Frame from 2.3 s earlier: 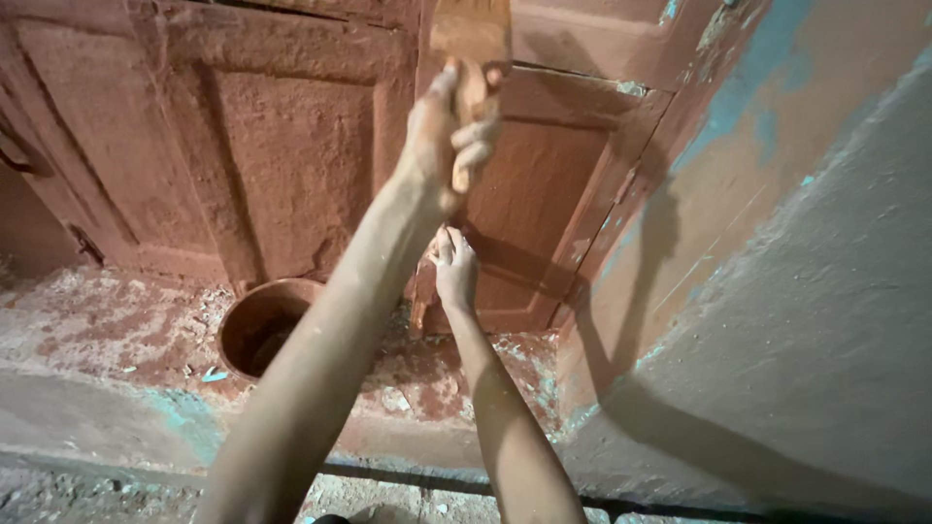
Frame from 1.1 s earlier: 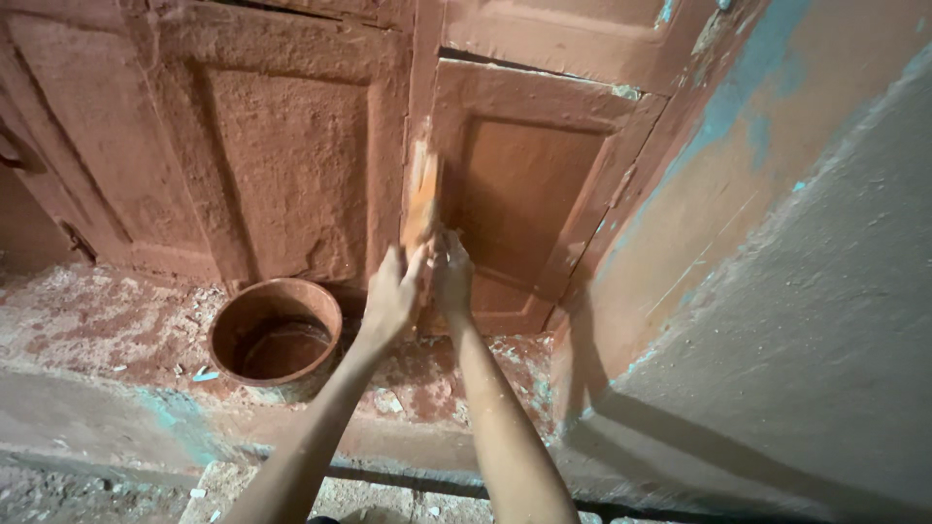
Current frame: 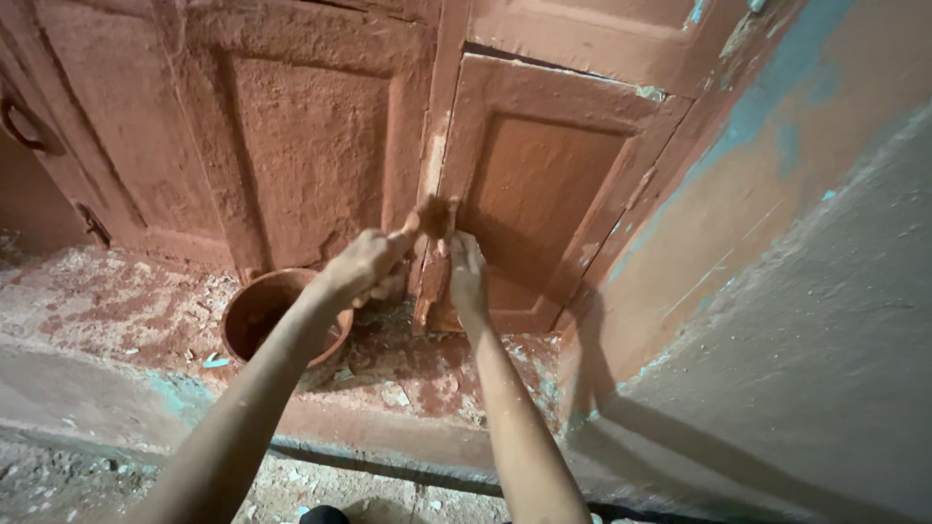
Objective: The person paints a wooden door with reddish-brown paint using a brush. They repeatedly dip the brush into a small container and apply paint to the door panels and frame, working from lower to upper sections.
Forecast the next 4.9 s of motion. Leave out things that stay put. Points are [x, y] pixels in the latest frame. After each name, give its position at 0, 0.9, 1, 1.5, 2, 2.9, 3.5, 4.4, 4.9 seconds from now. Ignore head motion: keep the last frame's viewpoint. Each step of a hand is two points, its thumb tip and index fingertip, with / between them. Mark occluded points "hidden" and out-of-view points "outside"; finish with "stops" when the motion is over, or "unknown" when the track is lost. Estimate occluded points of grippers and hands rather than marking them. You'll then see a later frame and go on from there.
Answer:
wide paintbrush with orange handle: [414, 233] [408, 293] [417, 261] [414, 287] [420, 255] [419, 276] [413, 285] [394, 268] [442, 291]
left hand: [411, 226]/[410, 265] [409, 296]/[409, 335] [410, 269]/[409, 311] [412, 299]/[409, 308] [416, 267]/[417, 298] [420, 285]/[411, 305] [405, 302]/[399, 316] [382, 281]/[378, 284] [426, 326]/[436, 332]
right hand: [458, 235]/[451, 228] [457, 238]/[458, 229] [454, 235]/[452, 228] [455, 234]/[448, 227] [454, 238]/[451, 232] [460, 235]/[455, 223] [466, 234]/[462, 223] [465, 235]/[465, 223] [429, 327]/[434, 318]

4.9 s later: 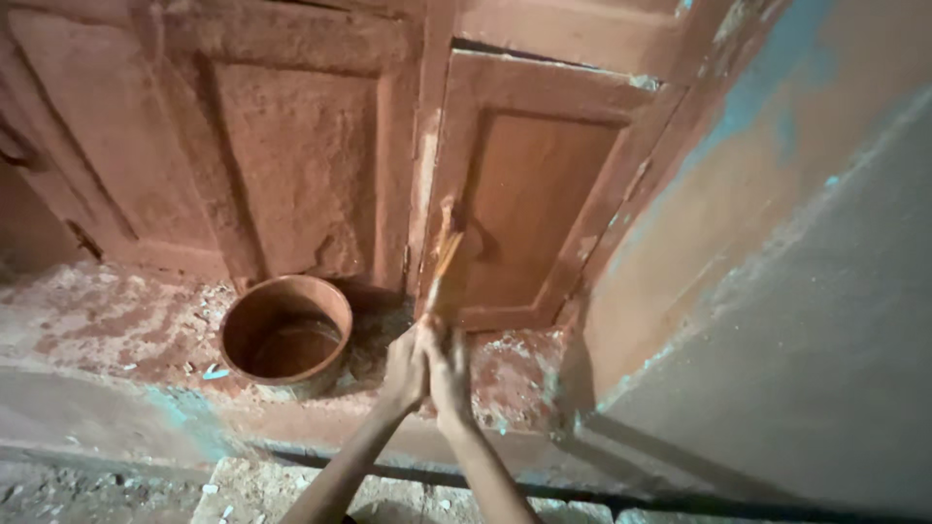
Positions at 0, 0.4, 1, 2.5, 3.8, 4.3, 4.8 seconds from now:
wide paintbrush with orange handle: [441, 291] [497, 261] [492, 262] [490, 239] [498, 223] [470, 285] [495, 224]
left hand: [427, 328]/[438, 332] [470, 300]/[462, 287] [441, 242]/[437, 242] [448, 242]/[444, 234] [419, 266]/[420, 263] [413, 267]/[414, 221] [409, 253]/[397, 216]
right hand: [430, 328]/[434, 318] [493, 286]/[521, 273] [517, 277]/[521, 260] [510, 253]/[516, 231] [532, 243]/[532, 241] [506, 315]/[501, 283] [517, 257]/[509, 214]

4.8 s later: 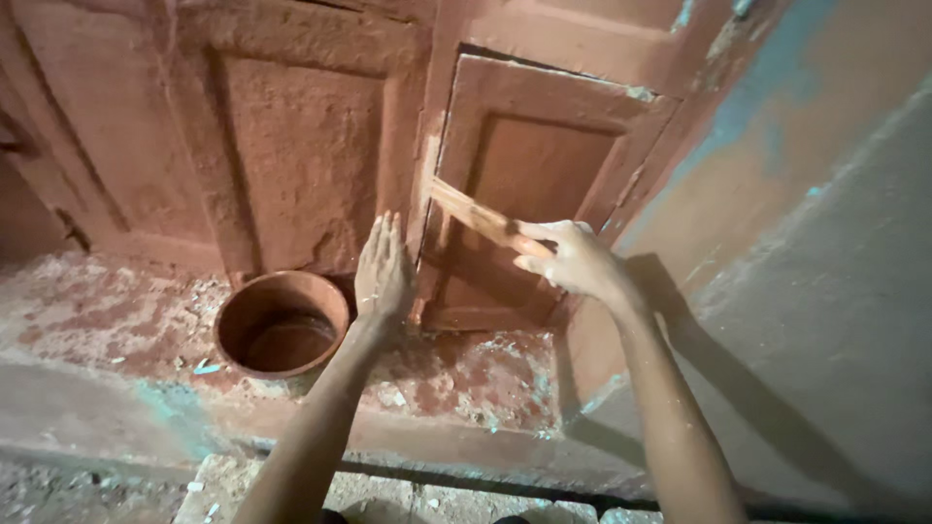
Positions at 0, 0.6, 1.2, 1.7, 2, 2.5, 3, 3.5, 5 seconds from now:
wide paintbrush with orange handle: [492, 226] [443, 226] [491, 250] [335, 315] [308, 318] [306, 334] [305, 317] [313, 323] [431, 296]
left hand: [404, 252]/[393, 215] [407, 265]/[390, 215] [419, 274]/[394, 226] [302, 331]/[261, 301] [288, 332]/[255, 298] [277, 340]/[250, 301] [279, 347]/[254, 304] [280, 345]/[258, 302] [288, 328]/[262, 286]
right hand: [513, 258]/[506, 216] [443, 277]/[436, 266] [471, 293]/[481, 275] [360, 349]/[359, 324] [329, 320]/[332, 325] [312, 346]/[310, 332] [325, 324]/[326, 327] [320, 327]/[330, 320] [458, 334]/[461, 310]

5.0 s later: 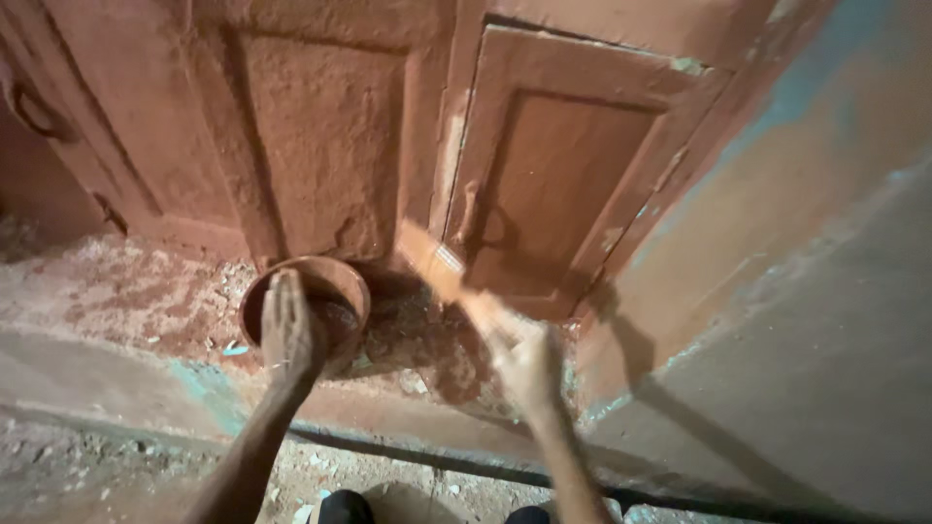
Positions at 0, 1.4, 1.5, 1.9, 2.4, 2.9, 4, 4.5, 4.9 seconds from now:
wide paintbrush with orange handle: [453, 284] [500, 234] [517, 183] [522, 218] [471, 293] [491, 227] [521, 239] [526, 235] [469, 323]
left hand: [313, 312]/[288, 271] [451, 262]/[440, 213] [456, 253]/[435, 204] [447, 268]/[428, 215] [429, 281]/[397, 231] [435, 282]/[415, 229] [436, 285]/[408, 235] stops
right hand: [480, 324]/[484, 300] [550, 270]/[514, 231] [567, 229]/[532, 189] [553, 284]/[531, 240] [501, 341]/[480, 303] [534, 303]/[510, 253] [568, 276]/[561, 250] [575, 273]/[567, 248] [499, 359]/[483, 330]

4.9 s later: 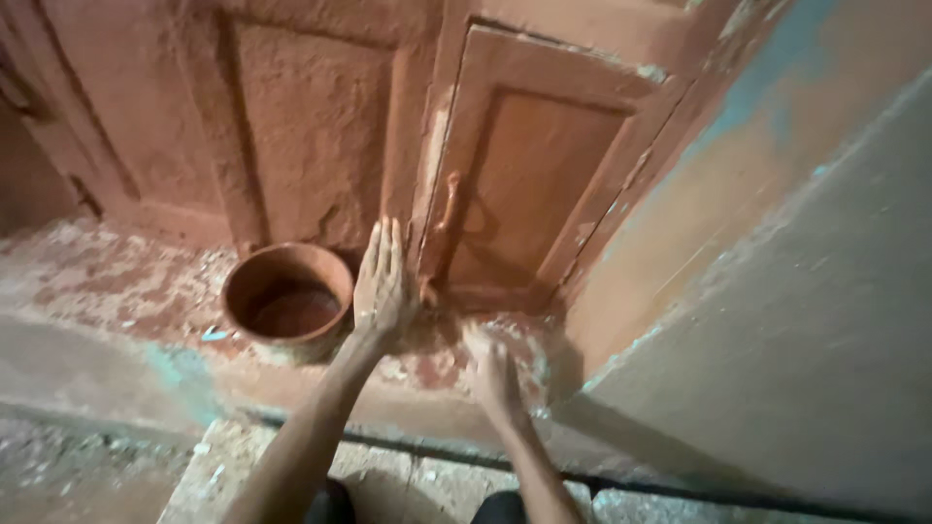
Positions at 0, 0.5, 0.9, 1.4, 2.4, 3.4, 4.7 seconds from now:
wide paintbrush with orange handle: [449, 313] [521, 133] [466, 301] [596, 128] [644, 144] [645, 165] [663, 168]
left hand: [415, 278]/[396, 228] [424, 249]/[406, 197] [431, 250]/[417, 198] [450, 252]/[446, 192] [484, 281]/[492, 224] [517, 275]/[521, 221] [501, 214]/[510, 146]
right hand: [477, 348]/[461, 319] [551, 214]/[532, 169] [484, 343]/[474, 310] [626, 205]/[601, 143] [646, 238]/[654, 170] [636, 254]/[650, 196] [642, 235]/[673, 182]

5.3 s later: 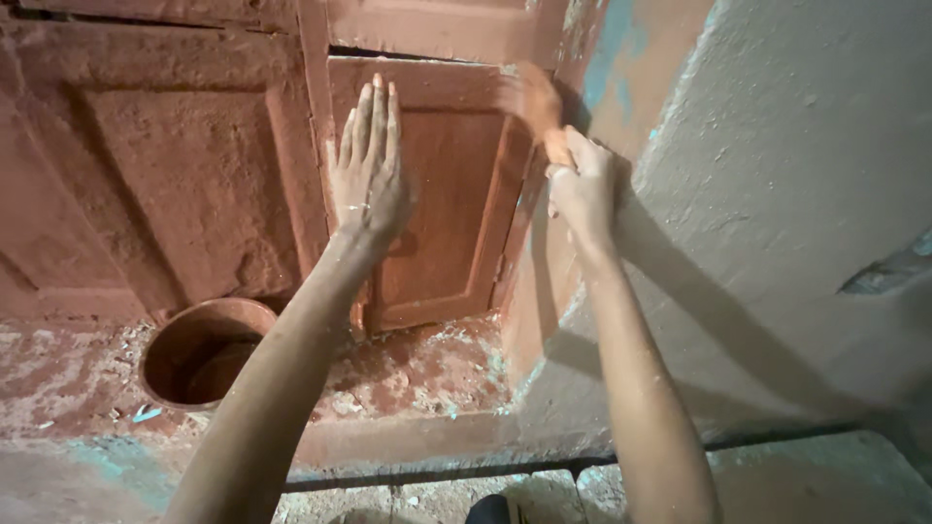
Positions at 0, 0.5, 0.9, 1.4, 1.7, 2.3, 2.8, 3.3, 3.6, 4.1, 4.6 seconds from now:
wide paintbrush with orange handle: [548, 119] [493, 123] [538, 114] [520, 122] [488, 123] [530, 143] [437, 359] [456, 223] [441, 326] [505, 353] [455, 350]
left hand: [394, 171]/[383, 90] [365, 174]/[353, 87] [401, 176]/[399, 92] [385, 174]/[376, 88] [334, 168]/[313, 77] [385, 229]/[363, 169] [399, 332]/[373, 288] [379, 361]/[358, 313] [376, 373]/[356, 329] [373, 393]/[353, 346] [360, 393]/[341, 348]
right hand: [559, 160]/[563, 132] [525, 186]/[523, 132] [574, 177]/[550, 124] [557, 180]/[535, 122] [497, 178]/[482, 128] [549, 207]/[541, 155] [451, 384]/[449, 373] [477, 282]/[482, 245] [441, 364]/[456, 341] [493, 361]/[511, 345] [454, 379]/[454, 367]

